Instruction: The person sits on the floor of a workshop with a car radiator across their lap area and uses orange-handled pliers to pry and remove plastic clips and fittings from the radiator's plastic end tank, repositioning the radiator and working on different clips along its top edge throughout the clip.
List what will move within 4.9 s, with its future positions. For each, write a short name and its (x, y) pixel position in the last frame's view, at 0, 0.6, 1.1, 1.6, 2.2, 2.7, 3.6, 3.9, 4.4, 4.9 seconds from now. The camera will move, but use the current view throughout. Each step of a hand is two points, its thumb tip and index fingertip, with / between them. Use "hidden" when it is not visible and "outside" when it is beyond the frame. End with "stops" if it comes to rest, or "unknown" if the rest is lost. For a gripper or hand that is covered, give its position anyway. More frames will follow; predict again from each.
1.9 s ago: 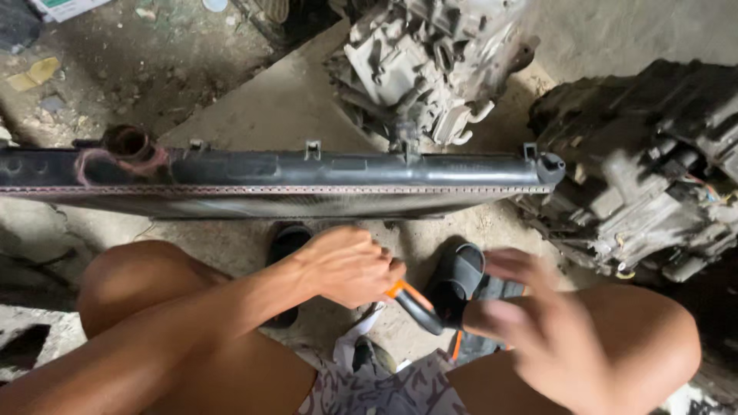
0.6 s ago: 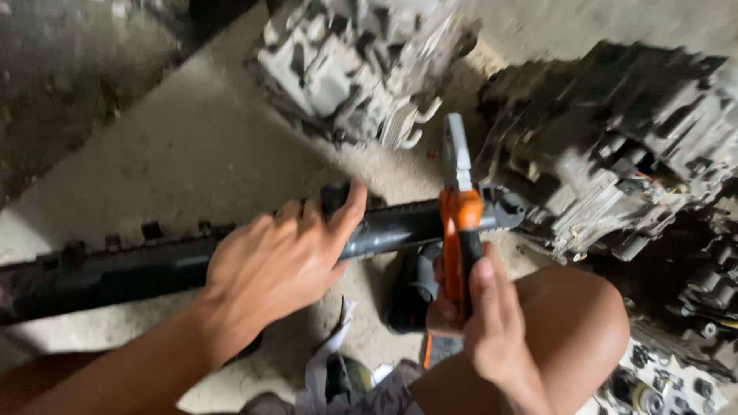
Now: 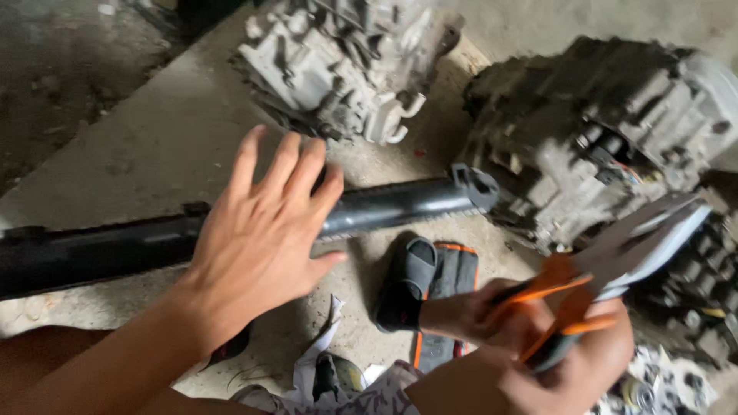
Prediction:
black car radiator: (156, 246) (243, 232) (244, 226) (243, 230) stops
orange-handled pliers: (582, 288) (428, 289) (430, 282) (430, 282) (428, 278) (428, 279) (426, 283) (428, 285) (435, 284) (443, 281)
left hand: (343, 254)/(328, 166) (380, 222)/(384, 175) (380, 220)/(362, 185) (377, 217)/(360, 186) (377, 207)/(355, 185) (375, 203)/(356, 181) (375, 217)/(360, 189) (376, 218)/(357, 190) (378, 204)/(361, 182) (378, 205)/(358, 179)
right hand: (487, 338)/(507, 299) (418, 349)/(429, 339) (419, 339)/(428, 330) (420, 333)/(414, 317) (414, 323)/(406, 310) (419, 322)/(411, 276) (413, 332)/(409, 327) (418, 340)/(412, 334) (427, 347)/(426, 336) (426, 344)/(419, 325)

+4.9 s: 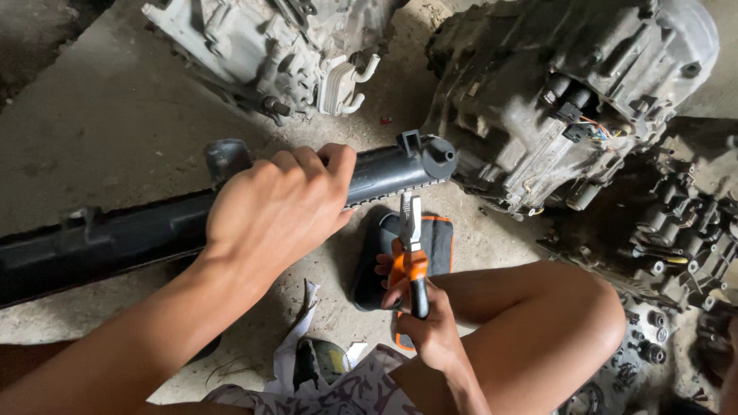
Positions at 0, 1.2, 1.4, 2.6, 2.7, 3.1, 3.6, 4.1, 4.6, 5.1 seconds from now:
black car radiator: (159, 228) (156, 233) (155, 233) (162, 220) (162, 220) (152, 225) (94, 245) outside outside outside
orange-handled pliers: (413, 258) (438, 250) (439, 250) (410, 254) (398, 258) (374, 288) (381, 305) (404, 291) (388, 287) (385, 283)
left hand: (332, 184)/(305, 157) (328, 198)/(302, 158) (327, 199)/(301, 159) (347, 202)/(325, 146) (351, 201)/(318, 149) (344, 196)/(312, 144) (300, 215)/(281, 151) (232, 220)/(222, 139) (234, 229)/(189, 102) (240, 226)/(195, 164)
right hand: (399, 325)/(390, 307) (423, 317)/(414, 298) (427, 319)/(415, 298) (400, 324)/(386, 282) (390, 329)/(377, 288) (374, 345)/(363, 309) (380, 369)/(377, 329) (399, 325)/(401, 299) (383, 326)/(381, 300) (382, 320)/(378, 295)

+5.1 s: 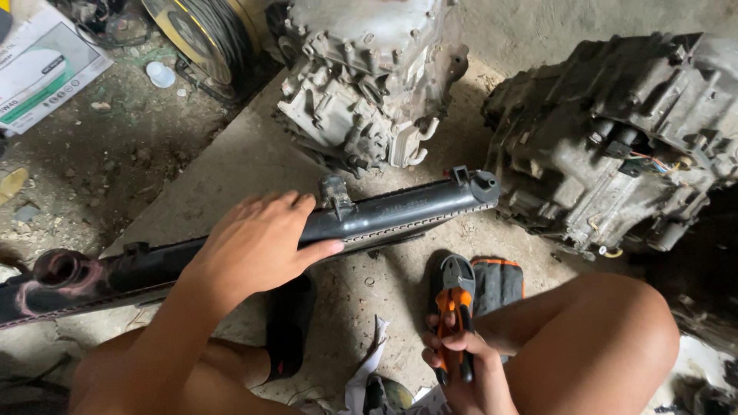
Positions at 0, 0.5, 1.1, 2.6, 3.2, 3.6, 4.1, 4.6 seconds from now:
black car radiator: (179, 263) (276, 246) (285, 247) (277, 248) (281, 250) (298, 246) (292, 243) (284, 243)
orange-handled pliers: (453, 309) (444, 311) (451, 309) (466, 308) (463, 311) (473, 313) (477, 316) (480, 318)
left hand: (340, 242)/(311, 201) (358, 223)/(352, 209) (347, 202)/(351, 204) (339, 140)/(316, 152) (336, 183)/(333, 175) (329, 171)/(330, 177) (319, 179)/(318, 171) (316, 181)/(319, 179)
right hand: (451, 342)/(447, 321) (441, 345)/(437, 324) (446, 344)/(443, 325) (461, 345)/(456, 324) (458, 347)/(453, 326) (459, 349)/(461, 329) stops

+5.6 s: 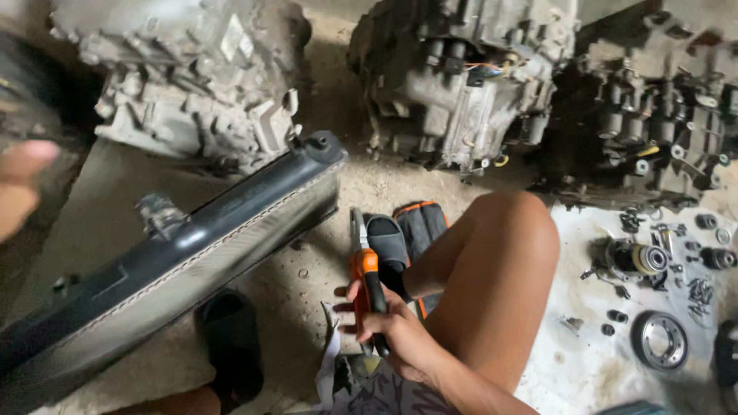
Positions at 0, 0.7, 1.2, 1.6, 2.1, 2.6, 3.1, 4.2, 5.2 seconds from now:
black car radiator: (127, 294) (30, 346) (30, 347) (25, 354) stops
orange-handled pliers: (366, 274) (364, 263) (359, 249) (355, 250) (355, 253) (354, 254) (356, 258) stops
left hand: (117, 151)/(57, 110) (204, 279)/(153, 261) (205, 277)/(159, 264) (201, 279)/(157, 263) (206, 276)/(148, 267) (205, 276)/(146, 263) (205, 276)/(149, 272) (205, 278)/(154, 273) (208, 284)/(157, 280)
right hand: (364, 331)/(351, 298) (388, 326)/(360, 304) (379, 307)/(360, 292) (374, 303)/(354, 290) (369, 304)/(347, 285) (365, 298)/(349, 251) (363, 309)/(351, 276) (366, 307)/(351, 270) (369, 313)/(346, 276)

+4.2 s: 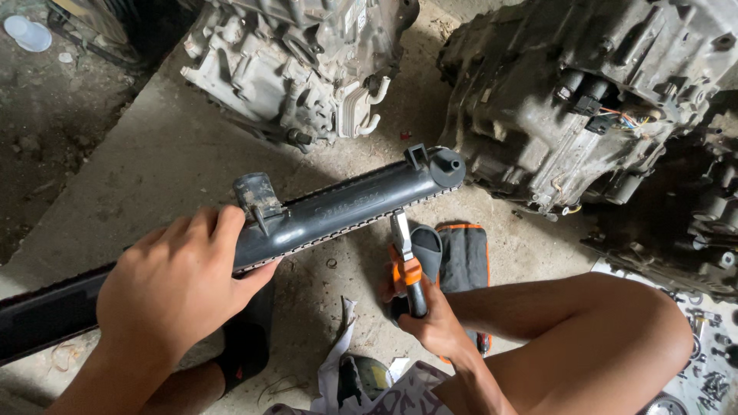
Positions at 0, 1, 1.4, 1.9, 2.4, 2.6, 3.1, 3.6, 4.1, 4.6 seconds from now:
orange-handled pliers: (408, 267) (412, 274) (413, 278) (423, 276) (421, 271) (422, 272) (414, 275) stops
left hand: (266, 260)/(217, 242) (265, 267)/(217, 250) (264, 270)/(217, 253) (267, 263)/(220, 246) (269, 262)/(230, 227) (269, 263)/(227, 229) (266, 261)/(220, 238) stops
right hand: (403, 321)/(396, 279) (408, 332)/(392, 285) (409, 340)/(396, 300) (428, 351)/(411, 311) (422, 347)/(401, 292) (421, 348)/(401, 297) (415, 350)/(398, 294) (410, 345)/(393, 290) (408, 339)/(390, 280) (414, 340)/(399, 300)

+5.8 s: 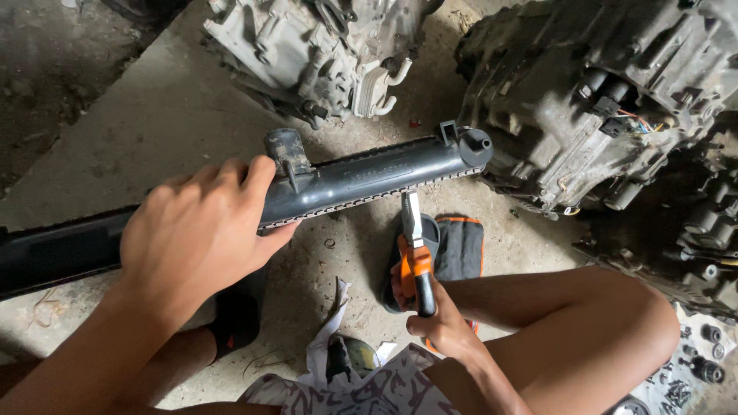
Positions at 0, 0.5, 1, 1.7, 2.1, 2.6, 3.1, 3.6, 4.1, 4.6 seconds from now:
left hand: (281, 223)/(250, 172) (282, 226)/(243, 181) (279, 230)/(245, 184) stops
right hand: (414, 332)/(394, 275) (406, 330)/(391, 277) (406, 329)/(395, 275) (402, 332)/(392, 271) (402, 335)/(392, 281) (401, 332)/(392, 261) (402, 325)/(392, 262) (399, 324)/(390, 254) (398, 322)/(387, 266) (397, 318)/(389, 262)

